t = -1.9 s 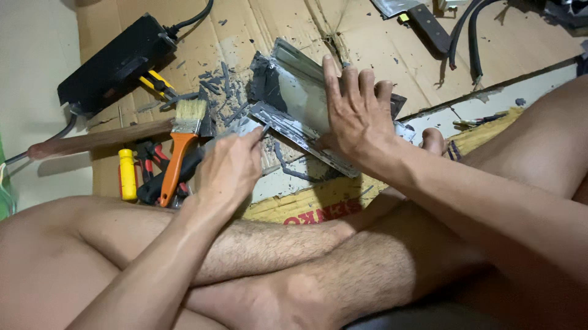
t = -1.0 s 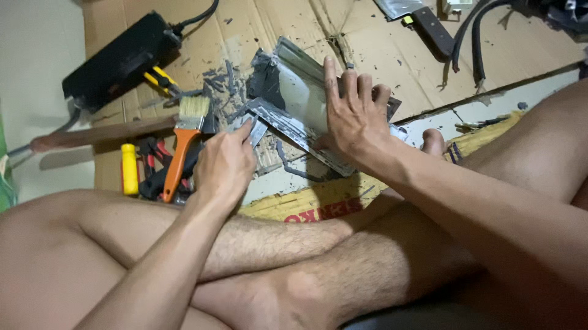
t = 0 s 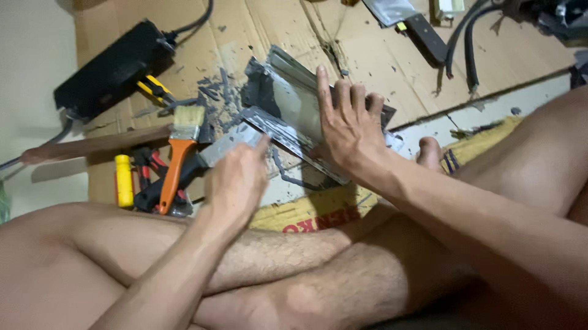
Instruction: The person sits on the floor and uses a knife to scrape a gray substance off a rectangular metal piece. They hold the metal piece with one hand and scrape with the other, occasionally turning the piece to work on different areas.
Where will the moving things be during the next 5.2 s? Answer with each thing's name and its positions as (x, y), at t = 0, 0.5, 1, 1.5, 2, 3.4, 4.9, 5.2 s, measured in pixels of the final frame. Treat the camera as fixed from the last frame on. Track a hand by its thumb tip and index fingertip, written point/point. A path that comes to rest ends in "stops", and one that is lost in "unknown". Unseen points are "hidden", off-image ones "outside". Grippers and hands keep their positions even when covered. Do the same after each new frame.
left hand: (257, 160)/(269, 154) (254, 163)/(262, 146) (264, 171)/(281, 152) (251, 161)/(266, 151) (269, 166)/(273, 165) (275, 181)/(282, 174) (265, 176)/(281, 151) (267, 180)/(284, 158)
right hand: (316, 153)/(325, 69) (319, 151)/(325, 72) (314, 159)/(323, 69) (318, 154)/(324, 72) (313, 158)/(321, 71) (325, 163)/(322, 73) stops

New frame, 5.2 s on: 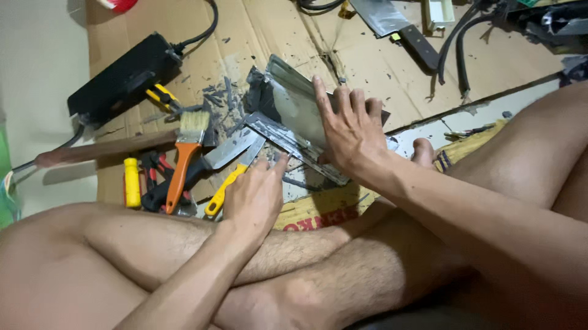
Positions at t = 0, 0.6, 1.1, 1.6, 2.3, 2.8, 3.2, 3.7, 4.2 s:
small wooden-handled metal scraper: hidden (297, 159) hidden hidden (274, 150) hidden hidden hidden hidden
left hand: (268, 179)/(284, 159) (286, 175)/(304, 157) (280, 177)/(296, 158) (273, 173)/(289, 154) (268, 170)/(282, 147) (278, 179)/(295, 160) (268, 175)/(274, 151) (273, 166)/(281, 158) (291, 185)/(298, 156)
right hand: (326, 162)/(320, 79) (322, 161)/(321, 77) (326, 159)/(323, 78) (325, 161)/(321, 79) (324, 160)/(321, 78) (325, 159)/(324, 75) (326, 161)/(323, 81) (324, 161)/(323, 78) (340, 144)/(317, 75)

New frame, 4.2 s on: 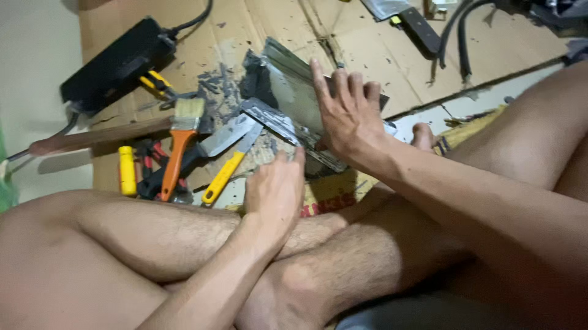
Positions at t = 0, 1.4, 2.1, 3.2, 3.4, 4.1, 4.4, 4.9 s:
rectangular metal piece with gray coating: (300, 105) (302, 105) (302, 105) (303, 106) (302, 105) (304, 105) (317, 96) (317, 95)
small wooden-handled metal scraper: hidden hidden hidden (281, 156) (262, 191) stops
orange-handled paintbrush: (181, 140) (181, 140) (181, 140) (181, 140) (181, 140) (163, 141) (166, 140) (167, 139)
left hand: (290, 173)/(296, 144) (258, 155)/(273, 136) (289, 176)/(294, 153) (279, 169)/(286, 162) (247, 154)/(247, 151) (209, 151)/(197, 157) (205, 141)/(198, 149) (222, 134)/(196, 146)
right hand: (339, 131)/(314, 60) (323, 147)/(320, 64) (322, 147)/(320, 62) (325, 148)/(319, 64) (321, 149)/(319, 62) (318, 141)/(316, 59) (323, 142)/(335, 50) (326, 141)/(337, 49)

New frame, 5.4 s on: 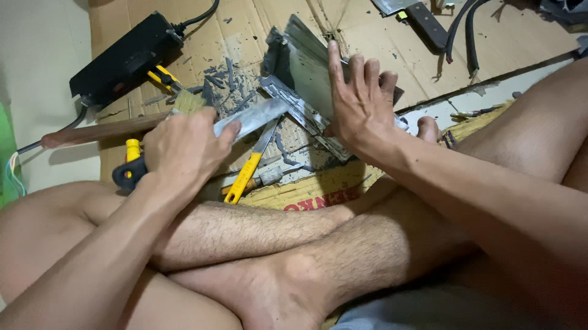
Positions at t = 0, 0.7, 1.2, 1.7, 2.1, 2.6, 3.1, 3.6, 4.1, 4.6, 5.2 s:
large black-handled knife: (204, 138) (213, 145) (223, 155) (215, 146) (221, 160) (220, 161) (195, 138) (213, 131) stops
narrow yellow-handled knife: (254, 158) (254, 158) (254, 158) (254, 158) (254, 158) (254, 158) (254, 158) (257, 157) (239, 151) stops
left hand: (239, 122)/(210, 142) (257, 128)/(226, 141) (250, 132)/(230, 147) (243, 131)/(219, 140) (255, 144)/(226, 146) (254, 139)/(227, 149) (218, 118)/(200, 126) (268, 161)/(251, 153) (270, 132)/(257, 146) (278, 134)/(265, 150) (275, 135)/(257, 142)
right hand: (353, 123)/(333, 43) (336, 131)/(324, 44) (333, 131)/(331, 43) (333, 127)/(334, 43) (356, 113)/(335, 43) (327, 132)/(336, 43) (327, 131)/(337, 42) (335, 125)/(336, 43) (352, 117)/(334, 44) (328, 129)/(335, 44) (325, 127)/(337, 43)

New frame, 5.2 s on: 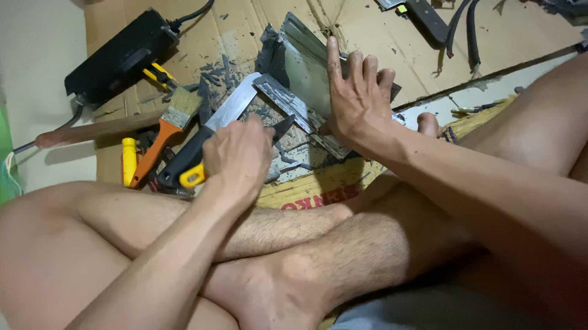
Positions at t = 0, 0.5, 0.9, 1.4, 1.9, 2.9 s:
narrow yellow-handled knife: (238, 150) (238, 146) (244, 150) (246, 158) (245, 163) (237, 157)
left hand: (271, 133)/(254, 140) (261, 128)/(249, 142) (255, 143)/(258, 151) (267, 149)/(261, 152) (277, 147)/(263, 154) (265, 138)/(255, 148)
right hand: (323, 124)/(333, 38) (320, 127)/(333, 38) (345, 114)/(332, 38) (350, 114)/(331, 39) (349, 105)/(330, 40) (345, 110)/(332, 41)

